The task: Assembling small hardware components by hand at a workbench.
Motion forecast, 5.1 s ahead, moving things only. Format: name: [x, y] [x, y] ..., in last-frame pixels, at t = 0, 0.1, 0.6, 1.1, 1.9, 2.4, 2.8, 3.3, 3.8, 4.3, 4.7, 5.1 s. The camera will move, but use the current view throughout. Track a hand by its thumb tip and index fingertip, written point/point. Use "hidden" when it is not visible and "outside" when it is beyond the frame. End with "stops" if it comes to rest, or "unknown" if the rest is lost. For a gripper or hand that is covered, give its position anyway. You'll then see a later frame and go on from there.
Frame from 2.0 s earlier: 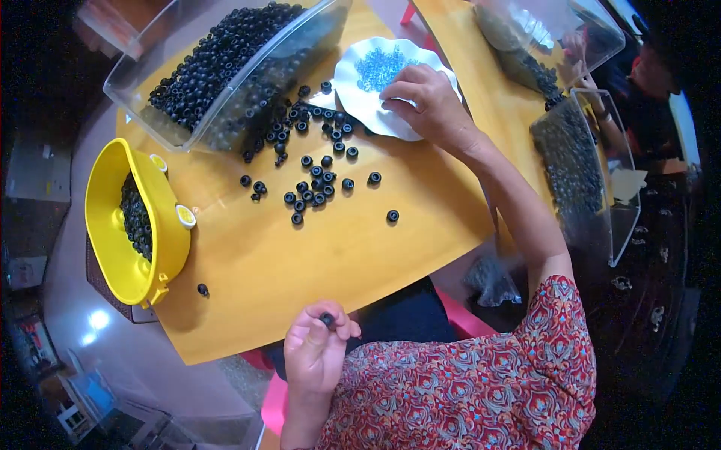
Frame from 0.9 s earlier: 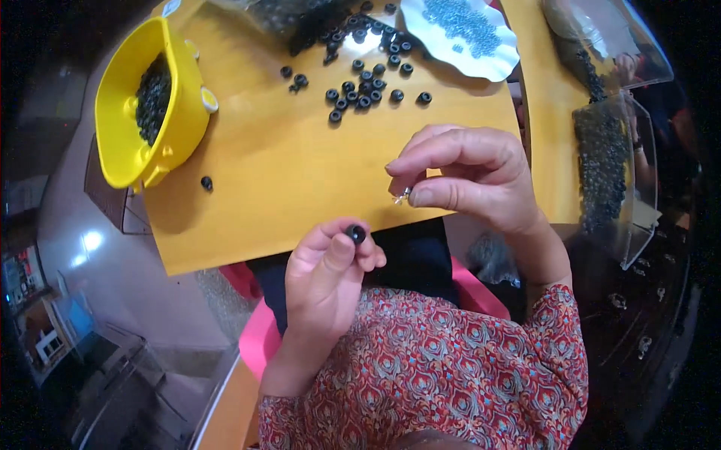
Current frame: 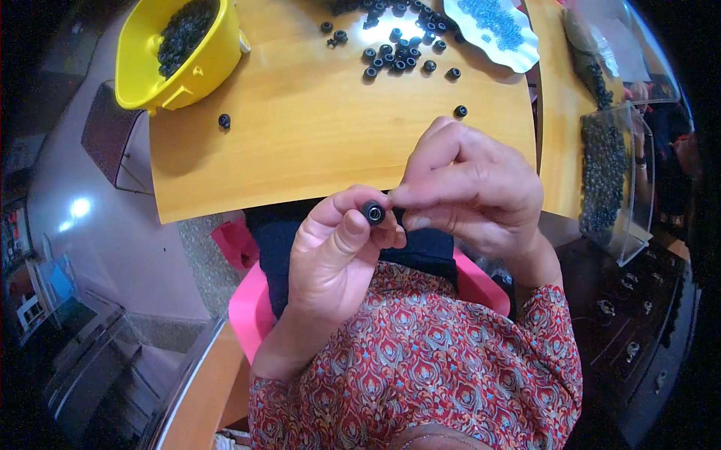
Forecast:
black round bead housing: [373, 213] [374, 211] [346, 194] [338, 168] [316, 163] [342, 193] [349, 214] [356, 215] [370, 231] [386, 245] [396, 244] [393, 226]
small clear insert: [374, 213] [375, 211] [346, 194] [340, 168] [319, 163] [344, 193] [354, 213] hidden hidden hidden hidden hidden
small black screw cap: [331, 44] [331, 44] [331, 44] [331, 44] [339, 87] [369, 192] [367, 214] [365, 216] [380, 239] [397, 247] [405, 243] [402, 226]
left hand: [348, 217]/[376, 192] [346, 214]/[378, 190] [320, 198]/[359, 186] [314, 170]/[347, 163] [294, 168]/[330, 155] [314, 199]/[344, 180] [328, 219]/[349, 194] [340, 220]/[355, 197] [364, 234]/[372, 217] [373, 253]/[385, 236] [389, 252]/[392, 241] [387, 231]/[390, 224]
right hand: [405, 227]/[399, 201] [407, 213]/[402, 187] [421, 105]/[420, 92] [370, 41]/[369, 34] [349, 85]/[332, 75] [382, 201]/[378, 176] [381, 229]/[375, 206] [380, 228]/[372, 206] [394, 257]/[384, 226] [415, 280]/[369, 231] [422, 273]/[381, 234] [408, 252]/[383, 223]

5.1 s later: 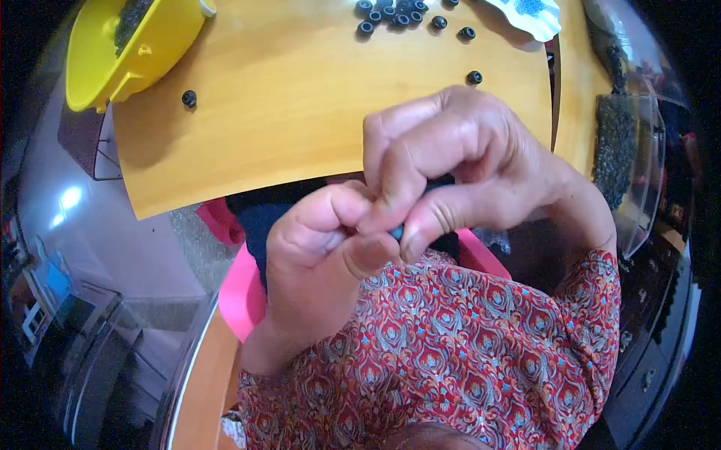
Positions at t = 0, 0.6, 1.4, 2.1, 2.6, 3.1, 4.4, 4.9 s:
black round bead housing: [395, 233] [386, 210] [361, 217] [364, 204] [365, 218] [363, 240] [367, 244] [400, 253]
small black screw cap: [409, 239] [404, 210] [379, 218] [378, 202] [378, 221] hidden [384, 248] [411, 255]
left hand: [389, 245]/[391, 226] [377, 229]/[377, 187] [368, 240]/[351, 200] [355, 211]/[370, 186] [368, 229]/[362, 191] [352, 258]/[362, 219] [372, 265]/[362, 219] [385, 262]/[398, 217]
right hand: [415, 269]/[383, 230] [436, 252]/[381, 181] [388, 234]/[391, 204] [388, 216]/[378, 188] [389, 235]/[382, 208] [397, 257]/[370, 231] [395, 265]/[389, 238] [431, 280]/[381, 237]

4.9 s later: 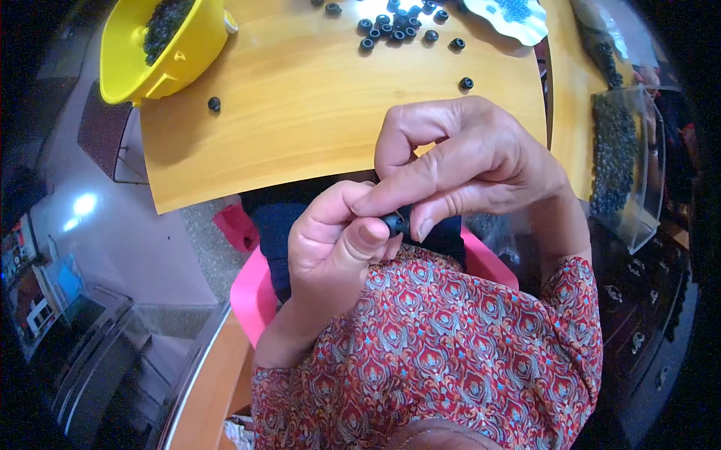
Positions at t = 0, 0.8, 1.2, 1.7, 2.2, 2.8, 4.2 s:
black round bead housing: [391, 224] [400, 210] [370, 176] [369, 183] [364, 195] [372, 185] [288, 111]
small black screw cap: [401, 225] [385, 191] [377, 176] [377, 183] [377, 196] [384, 179] hidden
left hand: [374, 222]/[392, 199] [381, 209]/[392, 201] [346, 166]/[367, 172] [345, 182]/[365, 175] [364, 211]/[354, 184] [376, 207]/[345, 170] [334, 182]/[315, 158]
right hand: [421, 249]/[373, 206] [416, 230]/[389, 204] [390, 187]/[371, 167] [402, 199]/[375, 163] [388, 204]/[385, 177] [395, 186]/[385, 176] [296, 117]/[295, 103]

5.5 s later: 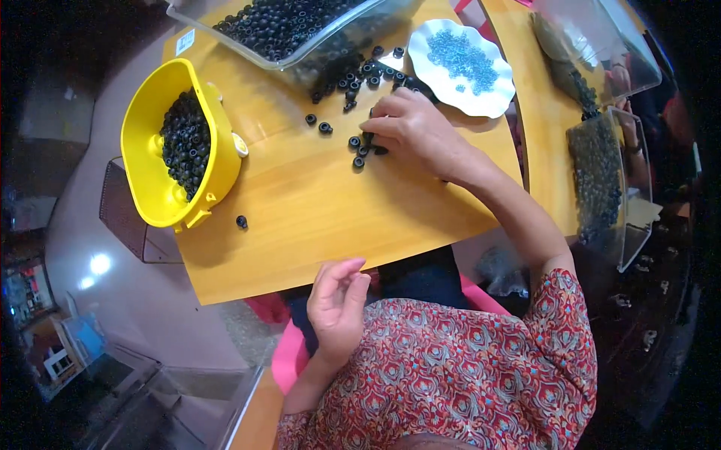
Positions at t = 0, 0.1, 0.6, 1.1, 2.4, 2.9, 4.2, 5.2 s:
black round bead housing: [364, 137] [364, 137] [371, 149] [382, 223] [410, 226] [399, 227] [381, 201] [388, 195]
left hand: [362, 276]/[357, 261] [364, 276]/[359, 261] [355, 264]/[342, 245] [385, 235]/[367, 208] [388, 237]/[392, 217] [380, 233]/[395, 206] [377, 204]/[384, 198] [385, 199]/[391, 191]
right hand: [380, 136]/[372, 127] [375, 135]/[366, 125] [378, 148]/[366, 136] [394, 211]/[382, 201] [410, 242]/[414, 197] [407, 236]/[399, 198] [456, 82]/[452, 78] [470, 69]/[453, 55]

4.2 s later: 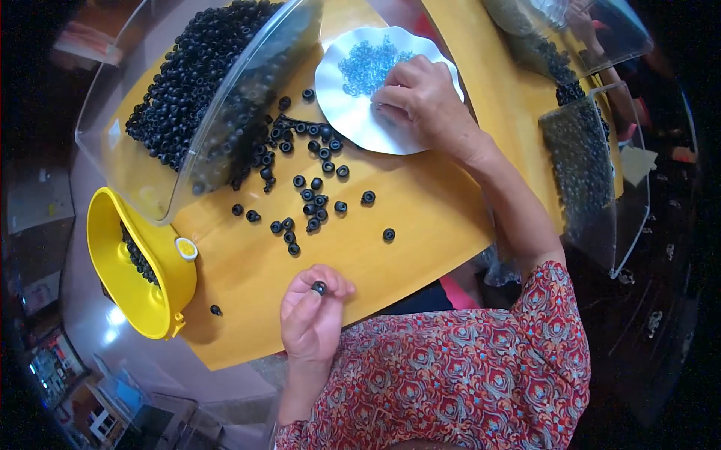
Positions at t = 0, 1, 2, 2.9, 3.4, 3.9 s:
black round bead housing: [319, 288] [324, 282] [336, 338] [349, 360] [352, 367] [335, 362]
small clear insert: hidden [375, 103] [364, 304] [358, 369] [356, 377] [336, 362]
left hand: [313, 298]/[322, 283] [319, 290]/[327, 275] [323, 348]/[337, 330] [340, 372]/[341, 346] [349, 375]/[342, 352] [327, 371]/[334, 351]
right hand: [390, 106]/[384, 103] [390, 106]/[366, 91] [374, 303]/[349, 293] [360, 377]/[361, 369] [363, 380]/[360, 372] [360, 345]/[351, 332]

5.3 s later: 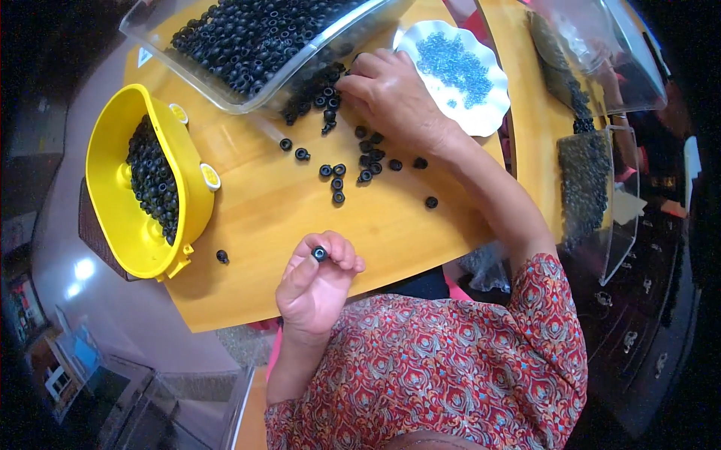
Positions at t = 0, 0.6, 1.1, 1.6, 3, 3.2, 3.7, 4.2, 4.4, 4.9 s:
black round bead housing: [320, 253] [323, 248] [326, 248] [321, 253] [346, 307] [350, 306] [366, 310] [375, 316] [375, 313] [387, 335]
small clear insert: [320, 253] [323, 248] [326, 247] [321, 253] [347, 306] [351, 305] [369, 310] hidden hidden hidden
small black screw cap: [328, 127] [328, 127] [327, 144] [327, 163] [398, 297] [398, 296] [384, 323] [390, 330] [392, 333] [397, 339]
left hand: [307, 264]/[324, 246] [309, 254]/[328, 249] [313, 256]/[330, 245] [304, 262]/[325, 248] [333, 317]/[350, 299] [335, 318]/[353, 301] [351, 320]/[361, 293] [363, 325]/[371, 297] [368, 325]/[371, 299] [384, 345]/[392, 314]
right hand: [353, 95]/[354, 94] [355, 100]/[353, 97] [346, 134]/[332, 128] [338, 173]/[334, 158] [403, 299]/[392, 281] [403, 304]/[390, 283] [391, 326]/[390, 315] [389, 329]/[387, 319] [394, 327]/[392, 319] [412, 352]/[380, 321]

